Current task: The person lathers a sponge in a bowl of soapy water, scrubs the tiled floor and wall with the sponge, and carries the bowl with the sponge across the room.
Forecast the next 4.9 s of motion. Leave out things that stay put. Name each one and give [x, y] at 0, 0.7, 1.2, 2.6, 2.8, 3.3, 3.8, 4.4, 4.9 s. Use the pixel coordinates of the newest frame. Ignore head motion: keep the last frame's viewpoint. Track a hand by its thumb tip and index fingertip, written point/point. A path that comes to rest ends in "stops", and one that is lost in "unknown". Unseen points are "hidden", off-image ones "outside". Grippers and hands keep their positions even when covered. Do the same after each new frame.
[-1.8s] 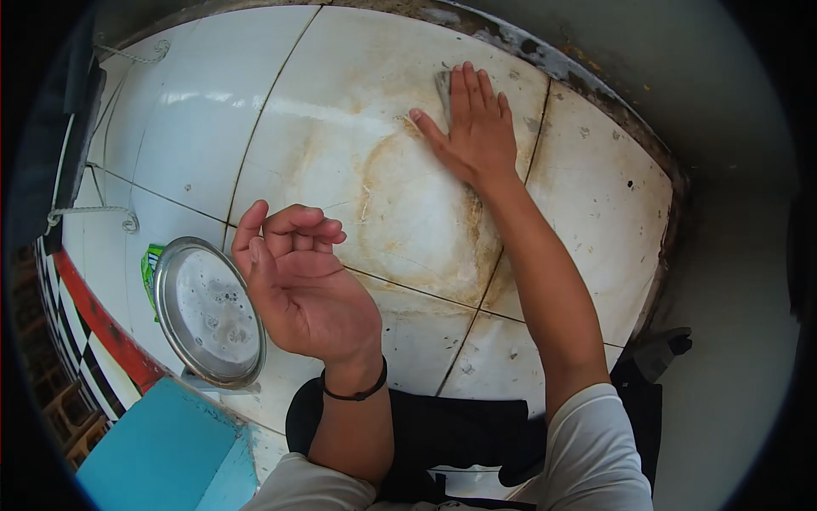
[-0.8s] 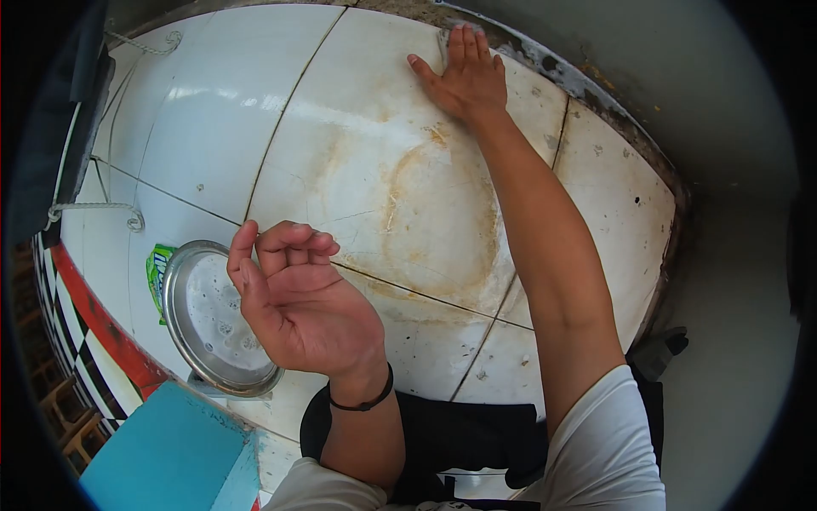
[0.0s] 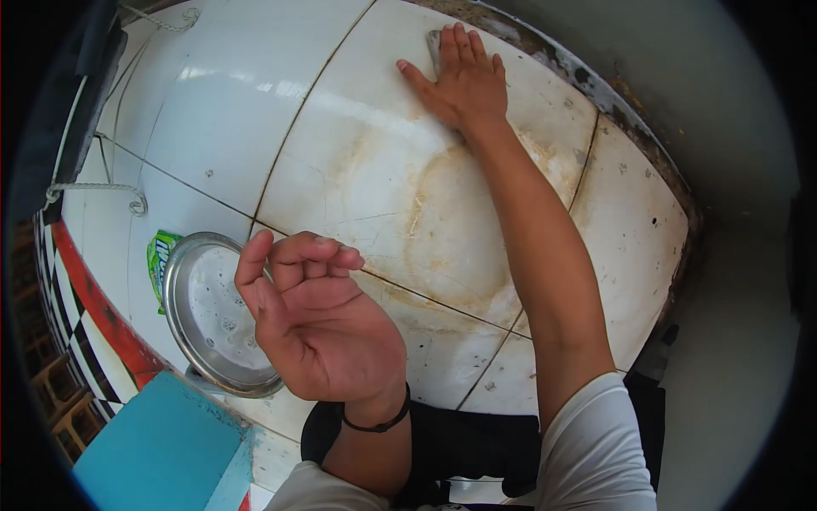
grey rectangular sponge: [449, 54] [510, 221] [552, 212] [535, 256] [520, 299] [586, 152] [540, 346] [667, 468] hidden
left hand: [250, 302]/[261, 229] [315, 251]/[330, 204] [378, 239]/[375, 199] [389, 225]/[394, 194] [394, 238]/[399, 200] [392, 214]/[395, 190] [520, 280]/[491, 232] [292, 471]/[282, 466] [313, 460]/[287, 454]
right hand: [402, 72]/[451, 30] [497, 237]/[518, 197] [535, 218]/[577, 180] [475, 279]/[536, 232] [454, 324]/[515, 277] [537, 155]/[586, 131] [523, 347]/[556, 326] [690, 473]/[687, 456] unknown

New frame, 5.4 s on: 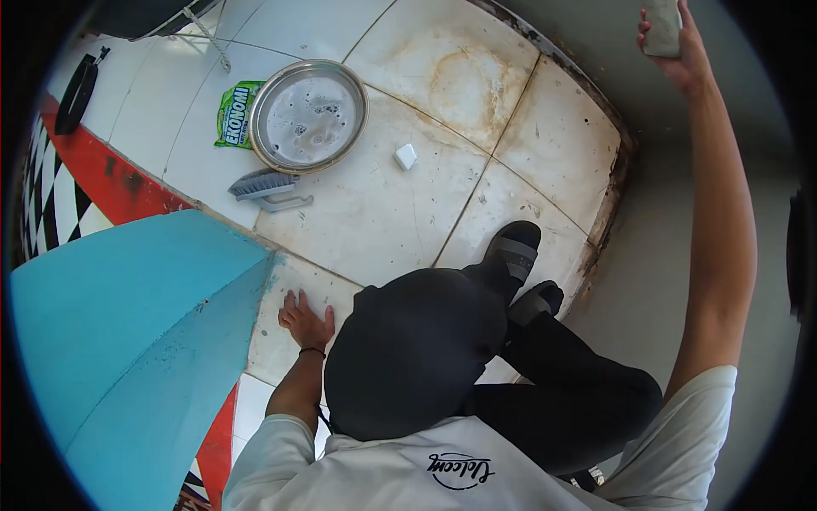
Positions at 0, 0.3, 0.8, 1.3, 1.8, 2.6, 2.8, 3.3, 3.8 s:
grey rectangular sponge: [661, 23] hidden outside outside [299, 43] [315, 116] [311, 116] hidden hidden
left hand: [326, 306]/[299, 290] [325, 307]/[300, 292] [335, 287]/[360, 279] [324, 398]/[338, 367] [373, 166]/[376, 186] [316, 155]/[313, 154] [308, 154]/[307, 154] unknown

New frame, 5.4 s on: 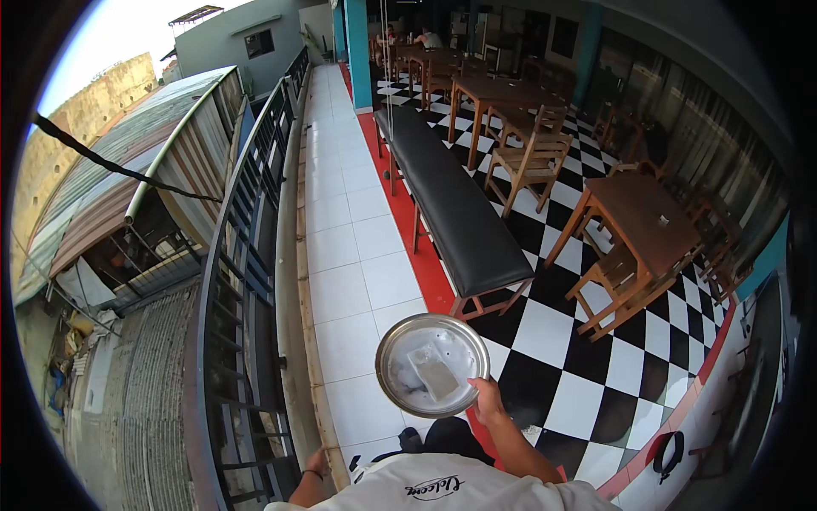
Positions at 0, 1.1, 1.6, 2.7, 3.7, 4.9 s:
grey rectangular sponge: [435, 374] [364, 146] [340, 135] [346, 93] [399, 69] [495, 64]
round steel bowl: [433, 365] [365, 148] [341, 138] [346, 96] [400, 71] [496, 66]
left hand: [322, 437]/[325, 445] [282, 208]/[277, 214] [265, 167]/[266, 175] [288, 149]/[287, 154] [359, 82]/[358, 86] [472, 61]/[474, 64]
right hand: [470, 379]/[467, 368] [377, 138]/[376, 143] [354, 128]/[353, 133] [352, 92]/[355, 95] [400, 67]/[403, 71] [497, 62]/[497, 65]

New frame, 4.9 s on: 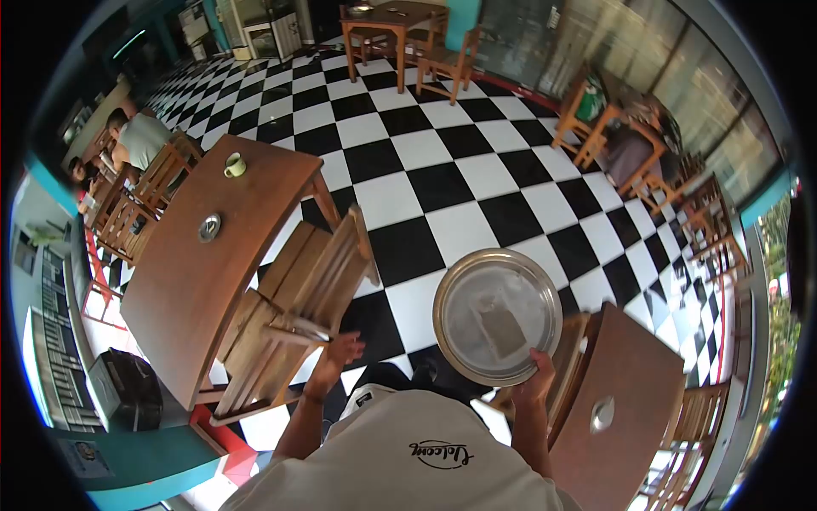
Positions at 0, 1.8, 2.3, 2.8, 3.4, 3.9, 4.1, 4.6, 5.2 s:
grey rectangular sponge: [500, 328] [288, 31] [248, 35] [218, 39] [197, 46] [185, 52] [181, 54] [170, 56] [163, 58]
round steel bowl: [497, 317] [287, 30] [246, 35] [216, 39] [196, 47] [184, 52] [180, 55] [170, 57] [162, 58]
left hand: [350, 348]/[356, 335] [252, 51]/[251, 55] [245, 95]/[250, 99] [191, 67]/[191, 69] [195, 84]/[196, 86] [159, 75]/[160, 77] [156, 66]/[156, 68] [162, 87]/[164, 87] [147, 71]/[147, 72]
right hand: [534, 351]/[524, 338] [297, 23]/[297, 27] [254, 28]/[253, 31] [223, 33]/[223, 36] [202, 41]/[202, 43] [189, 46]/[189, 48] [185, 49]/[185, 51] [173, 52]/[174, 53] [165, 54]/[166, 55]

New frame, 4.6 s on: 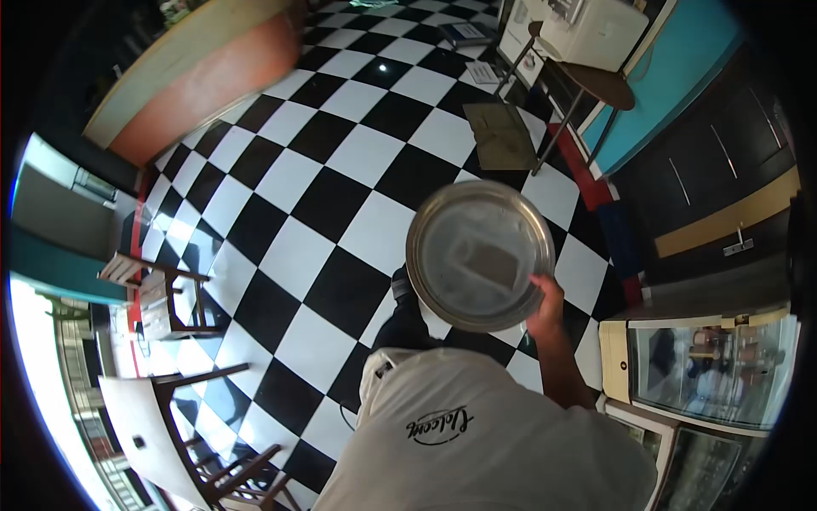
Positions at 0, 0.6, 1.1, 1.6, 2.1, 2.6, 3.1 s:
grey rectangular sponge: [489, 263] [425, 34] outside outside outside outside outside
round steel bowl: [480, 255] [421, 32] outside outside outside outside outside
left hand: [346, 433]/[354, 438] [312, 39]/[314, 42] [322, 75]/[327, 81] outside outside outside outside
right hand: [534, 276]/[524, 264] [450, 31]/[449, 34] outside outside outside outside outside

